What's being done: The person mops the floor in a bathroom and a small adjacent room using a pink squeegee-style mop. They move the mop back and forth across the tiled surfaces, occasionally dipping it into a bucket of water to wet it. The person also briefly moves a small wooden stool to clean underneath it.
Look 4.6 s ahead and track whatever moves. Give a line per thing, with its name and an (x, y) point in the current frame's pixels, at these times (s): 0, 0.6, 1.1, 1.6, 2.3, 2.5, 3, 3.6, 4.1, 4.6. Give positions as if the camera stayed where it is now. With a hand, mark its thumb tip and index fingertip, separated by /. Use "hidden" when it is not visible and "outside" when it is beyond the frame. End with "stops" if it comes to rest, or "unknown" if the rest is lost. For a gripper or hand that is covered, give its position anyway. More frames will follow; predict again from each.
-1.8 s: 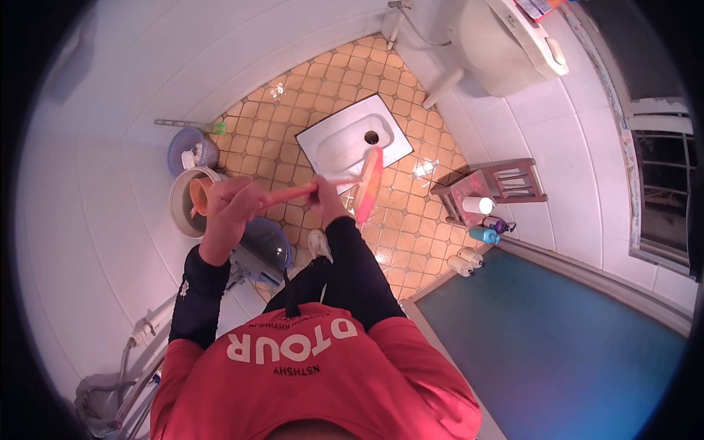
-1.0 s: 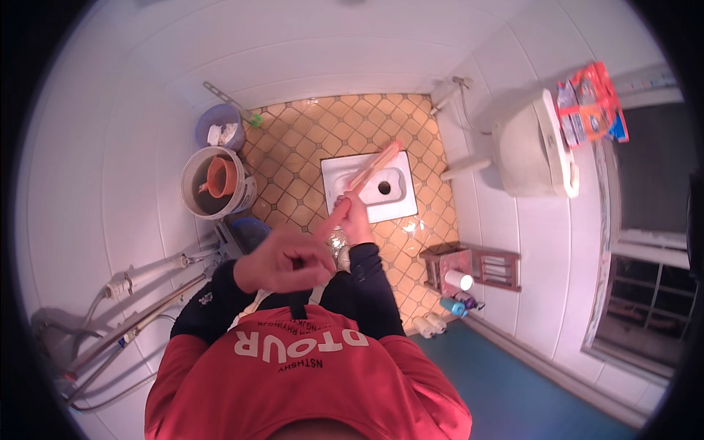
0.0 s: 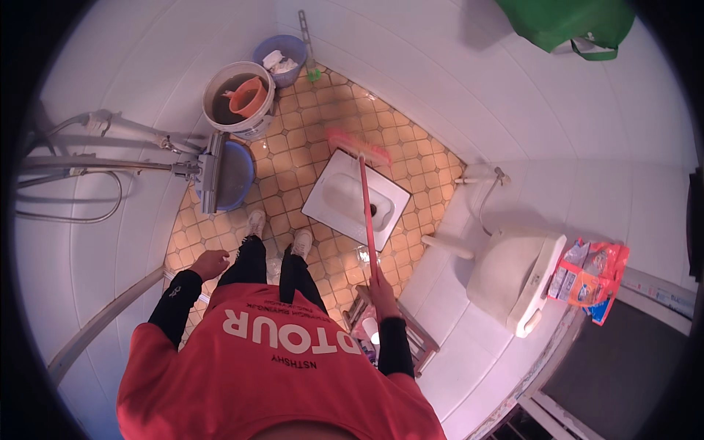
pink long-handled broom: (367, 212) (361, 251) (318, 194) (370, 260) (311, 247) (359, 244) (281, 257) (153, 300) (108, 310) (124, 243)
left hand: (228, 262)/(228, 255) (212, 282)/(214, 283) (210, 292)/(211, 290) (225, 302)/(226, 300) (214, 324)/(215, 320) (217, 327)/(220, 323) (216, 329)/(219, 327) (184, 329)/(169, 318) (115, 318)/(112, 315) (84, 312)/(85, 308)
right hand: (373, 277)/(378, 265) (382, 308)/(384, 297) (350, 253)/(349, 240) (410, 313)/(409, 299) (371, 292)/(368, 280) (411, 290)/(406, 275) (339, 290)/(330, 277) (178, 299)/(176, 292) (171, 259)/(174, 255) (217, 123)/(217, 125)

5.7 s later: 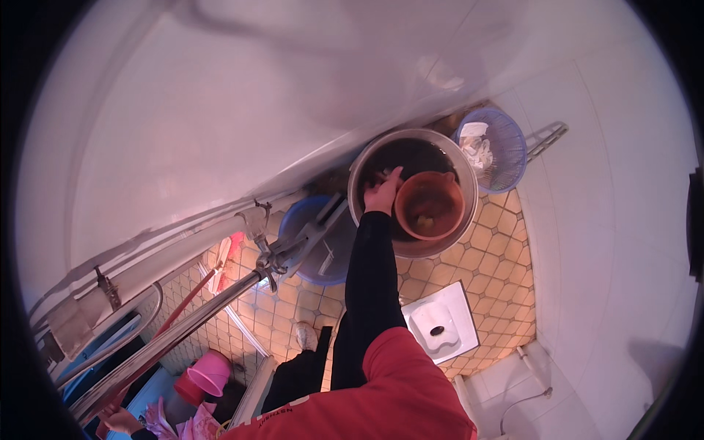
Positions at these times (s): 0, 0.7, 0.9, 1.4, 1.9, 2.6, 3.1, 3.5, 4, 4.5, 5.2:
pink long-handled broom: (187, 300) (179, 316) (170, 335) (149, 428) outside outside outside outside outside outside outside
orange plastic water scoop: (428, 205) (416, 190) (410, 204) (444, 350) (437, 382) (463, 383) (471, 368) (484, 361) (501, 340) (470, 279) (420, 156)
left hand: (96, 405)/(98, 402) (100, 399)/(102, 398) (103, 403)/(106, 401) (117, 432)/(125, 431) outside outside outside outside outside outside outside
right hand: (399, 170)/(386, 169) (399, 213)/(405, 216) (394, 244)/(392, 248) (404, 405)/(398, 404) (409, 426)/(406, 426) (441, 430)/(432, 436) (451, 422)/(443, 426) (456, 424)/(453, 422) (453, 430)/(463, 427) (420, 412)/(414, 414) (300, 433)/(304, 431)

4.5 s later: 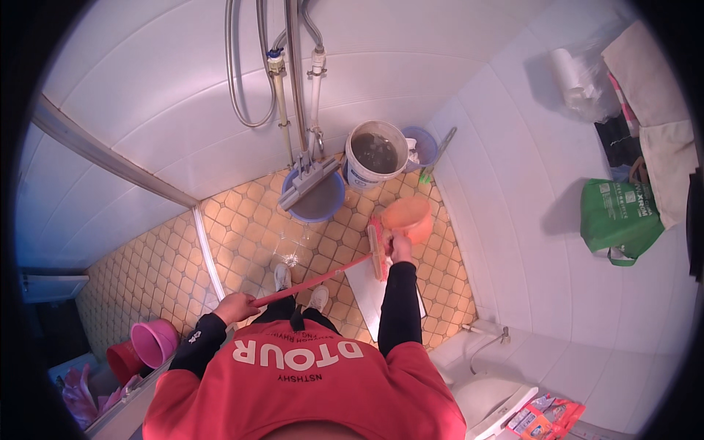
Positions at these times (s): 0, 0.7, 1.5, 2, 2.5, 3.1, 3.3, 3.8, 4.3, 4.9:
pink long-handled broom: (329, 275) (329, 264) (431, 260) (417, 337) (447, 323) (461, 324) (451, 338) (385, 343) (400, 352) (373, 354)
orange plastic water scoop: (407, 220) (378, 143) stops
left hand: (259, 313)/(254, 307) (264, 293)/(260, 293) (394, 302)/(390, 307) (369, 278)/(365, 277) (352, 271)/(349, 268) (370, 263)/(366, 260) (365, 256)/(362, 256) (374, 213)/(369, 213) (397, 214)/(393, 215) (402, 226)/(399, 227)
right hand: (395, 227)/(391, 233) (298, 273)/(299, 275) (419, 295)/(422, 289) (393, 383)/(397, 380) (422, 361)/(429, 355) (438, 355)/(445, 350) (423, 355)/(429, 354) (341, 365)/(348, 364) (370, 343)/(372, 346) (342, 335)/(348, 345)

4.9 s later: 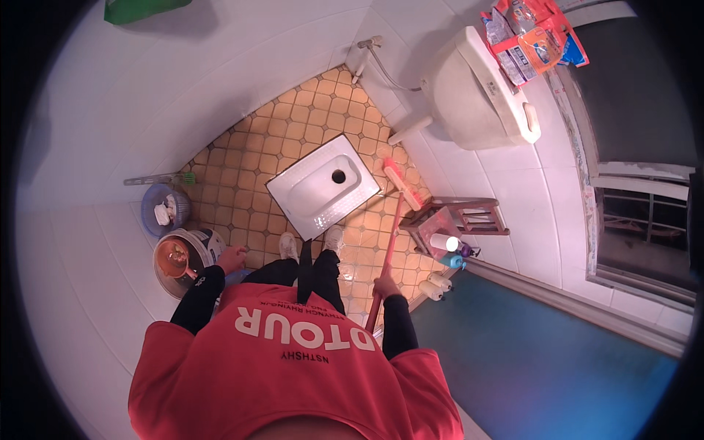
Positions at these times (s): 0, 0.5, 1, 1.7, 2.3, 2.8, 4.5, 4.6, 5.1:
pink long-handled broom: (393, 240) (355, 258) (340, 203) (280, 215) (344, 260) (384, 250) (395, 291) (394, 302) (441, 306)
left hand: (243, 253)/(246, 251) (247, 255)/(249, 254) (225, 269)/(225, 270) (237, 272)/(240, 272) (249, 285)/(250, 286) (353, 322)/(359, 309) (387, 292)/(370, 300) (390, 297)/(378, 296) (483, 325)/(468, 331)
right hand: (376, 285)/(386, 270) (376, 325)/(381, 304) (350, 254)/(356, 232) (329, 264)/(323, 252) (388, 312)/(386, 299) (373, 274)/(371, 271) (366, 265)/(359, 268) (374, 285)/(369, 285) (403, 276)/(400, 279)

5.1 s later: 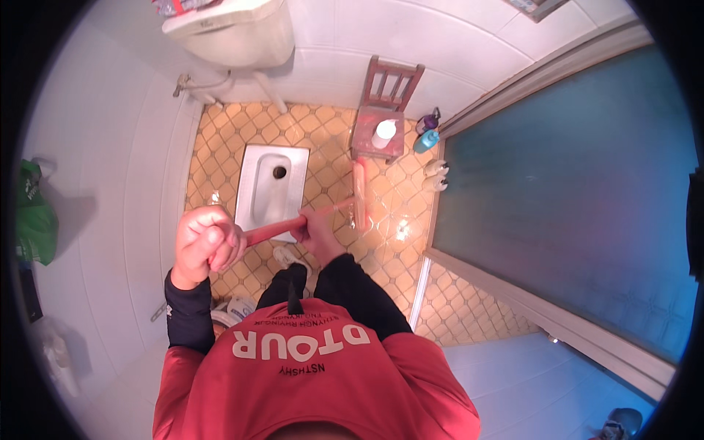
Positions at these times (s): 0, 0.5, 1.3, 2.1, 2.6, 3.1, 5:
pink long-handled broom: (313, 217) (397, 220) (407, 218) (404, 195) (395, 161) (399, 166) (384, 335)
small wooden chair: (382, 113) (382, 113) (385, 114) (358, 111) (345, 100) (348, 95) (359, 120)
left hand: (217, 227)/(230, 245) (376, 138)/(376, 154) (385, 73)/(387, 65) (340, 74)/(344, 67) (325, 61)/(330, 55) (320, 71)/(329, 59) (373, 298)/(391, 294)
right hand: (301, 212)/(300, 218) (395, 215)/(395, 222) (384, 269)/(383, 271) (380, 250)/(382, 248) (380, 217)/(394, 209) (395, 216)/(402, 211) (375, 321)/(377, 323)

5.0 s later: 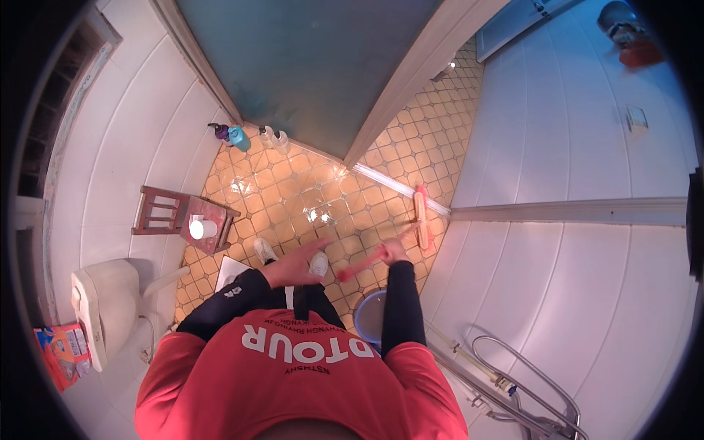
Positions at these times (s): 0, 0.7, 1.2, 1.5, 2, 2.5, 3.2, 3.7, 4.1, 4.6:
pink long-handled broom: (392, 246) (313, 228) (340, 224) (350, 236) (321, 233) (346, 242) (330, 235) (370, 259) (342, 246) (243, 242)
left hand: (317, 269)/(321, 248) (261, 264)/(263, 252) (262, 255)/(262, 253) (305, 258)/(308, 258) (249, 263)/(249, 260) (276, 265)/(279, 261) (223, 248)/(224, 240) (323, 265)/(323, 261) (263, 263)/(261, 259) (170, 300)/(164, 298)
right hand: (373, 252)/(377, 251) (302, 229)/(301, 228) (320, 234)/(322, 231) (348, 237)/(348, 235) (302, 242)/(304, 244) (324, 247)/(325, 246) (290, 239)/(287, 233) (347, 260)/(349, 252) (314, 248)/(313, 244) (224, 258)/(222, 256)

